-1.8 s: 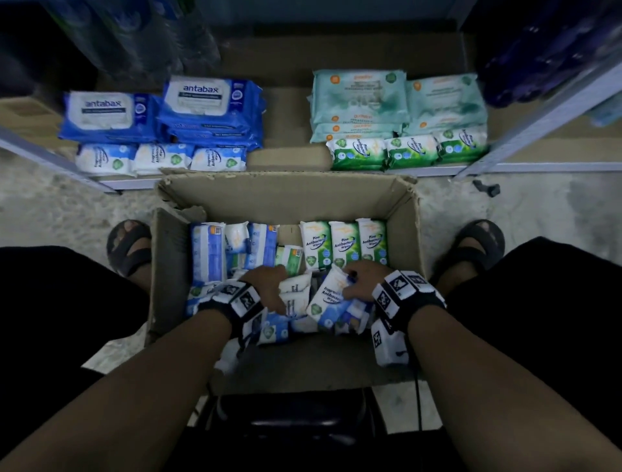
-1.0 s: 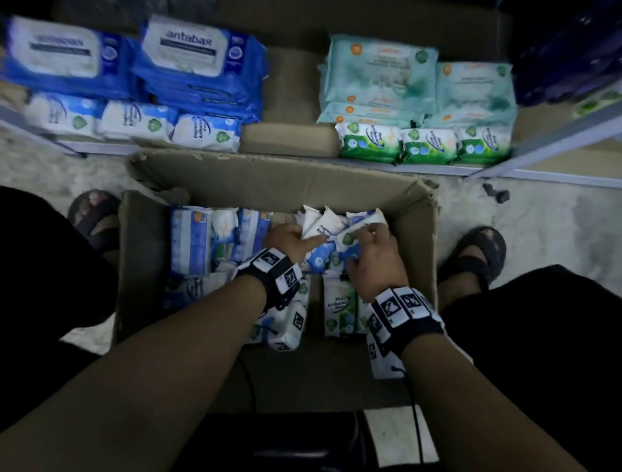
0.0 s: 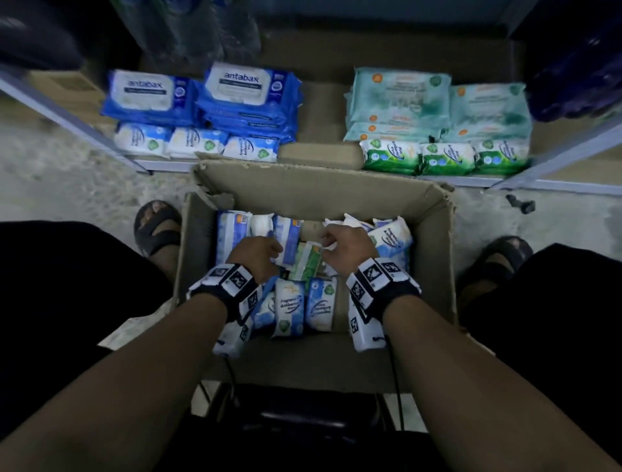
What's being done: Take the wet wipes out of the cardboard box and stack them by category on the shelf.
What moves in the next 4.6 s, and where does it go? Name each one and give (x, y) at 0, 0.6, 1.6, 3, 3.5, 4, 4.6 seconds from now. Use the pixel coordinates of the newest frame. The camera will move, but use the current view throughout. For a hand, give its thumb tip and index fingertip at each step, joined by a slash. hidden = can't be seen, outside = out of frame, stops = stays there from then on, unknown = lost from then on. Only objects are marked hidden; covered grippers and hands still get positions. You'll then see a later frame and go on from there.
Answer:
green and white wipes pack: (307, 261) hidden (299, 270) (330, 249) stops
blue wipes pack with label panel: (231, 234) (231, 234) (231, 234) (273, 243) (302, 276) stops
blue and white wipes pack: hidden hidden hidden (239, 225) (262, 223) (302, 250) (289, 232)
left hand: (280, 268)/(278, 249) (263, 282)/(268, 256) (244, 298)/(234, 273) (283, 268)/(245, 211) (261, 241)/(244, 215) (279, 250)/(278, 245) (258, 229)/(243, 233)
right hand: (325, 250)/(321, 238) (296, 269)/(303, 245) (309, 269)/(306, 256) (337, 242)/(346, 239) (332, 242)/(342, 237) (332, 238)/(342, 234) (331, 237)/(342, 234)

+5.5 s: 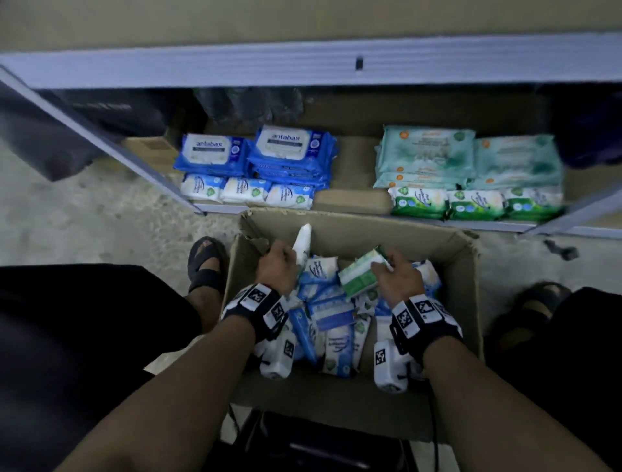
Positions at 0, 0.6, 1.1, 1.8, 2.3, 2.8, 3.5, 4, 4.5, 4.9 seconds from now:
green and white wipes pack: (363, 273) (400, 264) (383, 249) (430, 236) (383, 262) (358, 275) (363, 285) (380, 352) (397, 360) (372, 348)
green and white wipes pack: (301, 248) (329, 265) (342, 251) (338, 246) (341, 260) (343, 274) (349, 278) hidden hidden hidden
left hand: (292, 248)/(288, 257) (329, 277)/(323, 255) (345, 267)/(335, 247) (332, 251)/(324, 238) (335, 244)/(346, 250) (334, 247)/(354, 261) (360, 280)/(358, 274) (354, 317)/(360, 310) (364, 339)/(365, 331) (350, 340)/(358, 328)
right hand: (374, 260)/(381, 256) (428, 252)/(431, 249) (376, 300)/(387, 277) (431, 269)/(441, 248) (406, 265)/(409, 261) (370, 282)/(390, 288) (379, 288)/(384, 278) (383, 349)/(385, 313) (397, 351)/(393, 321) (374, 341)/(372, 311)

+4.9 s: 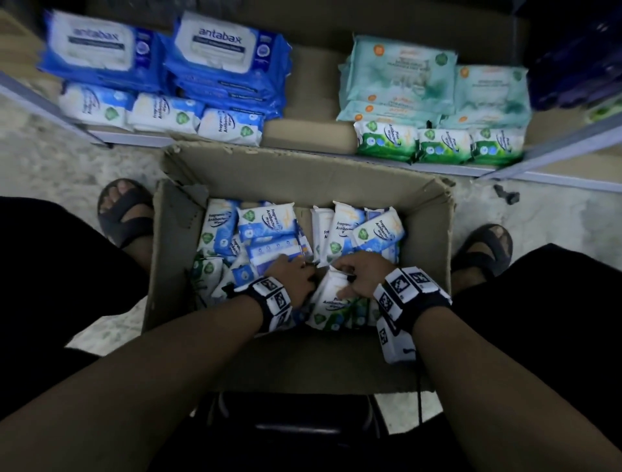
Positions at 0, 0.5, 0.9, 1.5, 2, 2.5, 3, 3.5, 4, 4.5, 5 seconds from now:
blue wipes pack with label panel: (275, 253) (275, 253) (275, 253) (275, 253) (275, 253) (272, 259) (312, 264) (388, 304) (385, 301) (383, 297) (381, 293)
blue and white wipes pack: (233, 277) (233, 277) (233, 277) (240, 265) (246, 254) (241, 254) (265, 252) (372, 314) (345, 301) stops
left hand: (311, 295)/(318, 280) (287, 289)/(287, 283) (284, 285)/(289, 285) (279, 262)/(287, 262) (249, 270)/(224, 236) (247, 275)/(217, 244) (278, 265)/(245, 238) (382, 323)/(368, 286) (344, 279)/(336, 262) (230, 275)/(227, 254) (161, 233)/(150, 185)
right hand: (337, 297)/(334, 264) (330, 289)/(324, 263) (324, 281)/(307, 264) (326, 281)/(320, 280) (287, 265)/(291, 229) (277, 263)/(279, 246) (315, 270)/(323, 250) (415, 315)/(416, 308) (383, 304)/(378, 288) (295, 293)/(300, 284) (240, 286)/(241, 268)

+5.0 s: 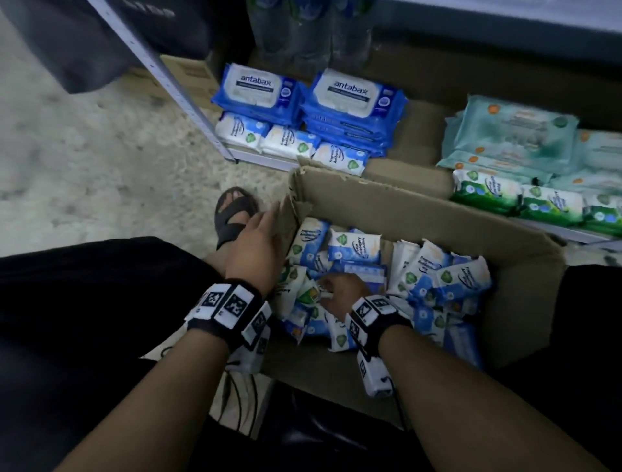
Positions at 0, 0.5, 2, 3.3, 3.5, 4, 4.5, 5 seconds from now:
green and white wipes pack: (309, 292) (302, 290) (383, 312) (521, 259) (568, 256) (521, 247) (505, 221) (483, 199)
green and white wipes pack: (289, 289) (289, 289) hidden (518, 217) (538, 235) (488, 226) (437, 197) (437, 205)
left hand: (276, 236)/(277, 196) (281, 231)/(279, 196) (305, 274)/(299, 268) (517, 262)/(464, 204) (544, 284)/(494, 207) (483, 267)/(466, 204) (444, 237)/(429, 185) (421, 249)/(441, 194)
right hand: (320, 298)/(322, 283) (300, 301)/(315, 304) (399, 301)/(396, 297) (542, 288)/(554, 274) (584, 303)/(553, 255) (539, 277)/(531, 236) (547, 206)/(525, 209) (493, 215)/(499, 209)

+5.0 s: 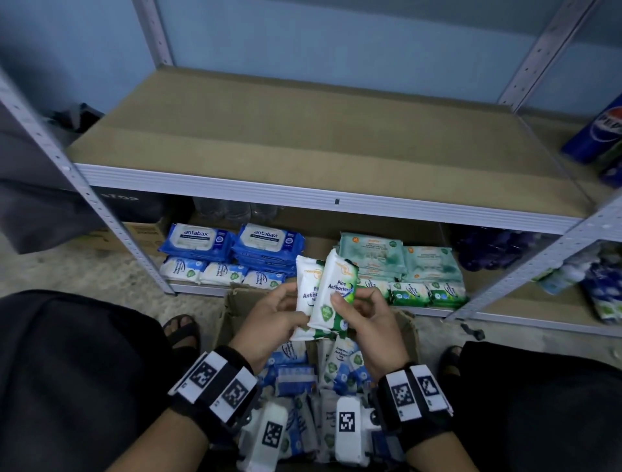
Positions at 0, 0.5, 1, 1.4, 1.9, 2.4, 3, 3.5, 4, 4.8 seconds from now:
green and white wipes pack: (335, 291) (324, 339) (333, 412) (345, 422) (340, 410) (301, 354) (303, 356) stops
green and white wipes pack: (310, 297) (311, 324) (322, 409) (334, 418) (330, 408) (294, 353) hidden hidden hidden hidden
blue and white wipes pack: (288, 346) (288, 346) (288, 346) (277, 344) (270, 345) hidden hidden hidden hidden hidden
left hand: (309, 325)/(313, 291) (319, 344)/(320, 320) (308, 388)/(313, 371) (316, 376)/(316, 351) (294, 386)/(297, 360) (272, 391)/(271, 377) (301, 360)/(288, 363) (313, 354)/(294, 362) (302, 369)/(296, 363) (308, 380)/(285, 353)
right hand: (332, 296)/(346, 295) (341, 331)/(347, 311) (333, 398)/(345, 373) (344, 411)/(355, 385) (341, 405)/(344, 390) (300, 352)/(303, 336) (321, 357)/(315, 343) (341, 369)/(343, 346) (318, 364)/(342, 347) (358, 384)/(363, 380)

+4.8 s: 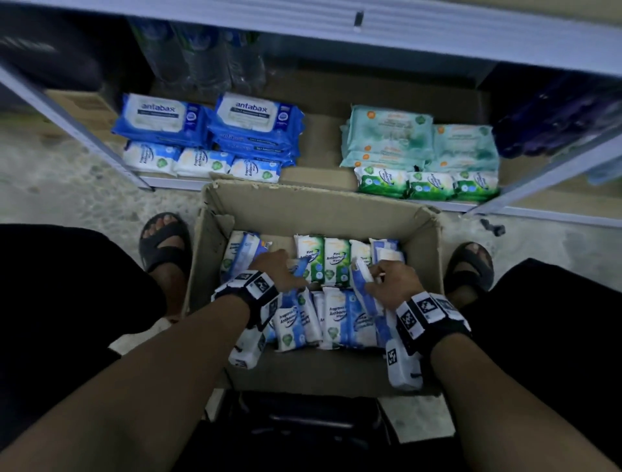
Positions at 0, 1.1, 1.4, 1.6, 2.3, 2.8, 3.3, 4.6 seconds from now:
blue wipes pack with label panel: (247, 255) (247, 255) (247, 255) (247, 255) (247, 255) (248, 270) (261, 270) (285, 334)
left hand: (310, 280)/(284, 252) (291, 277)/(287, 264) (196, 255)/(192, 222) (186, 268)/(194, 238) (198, 262)/(199, 238) (198, 260)/(200, 236) (205, 263)/(205, 238) (205, 265)/(203, 239)
right hand: (366, 285)/(372, 280) (338, 297)/(334, 285) (292, 295)/(292, 289) (281, 311)/(281, 300) (254, 301)/(256, 252) (258, 290)/(244, 252) (254, 268)/(268, 244) (255, 295)/(259, 275)

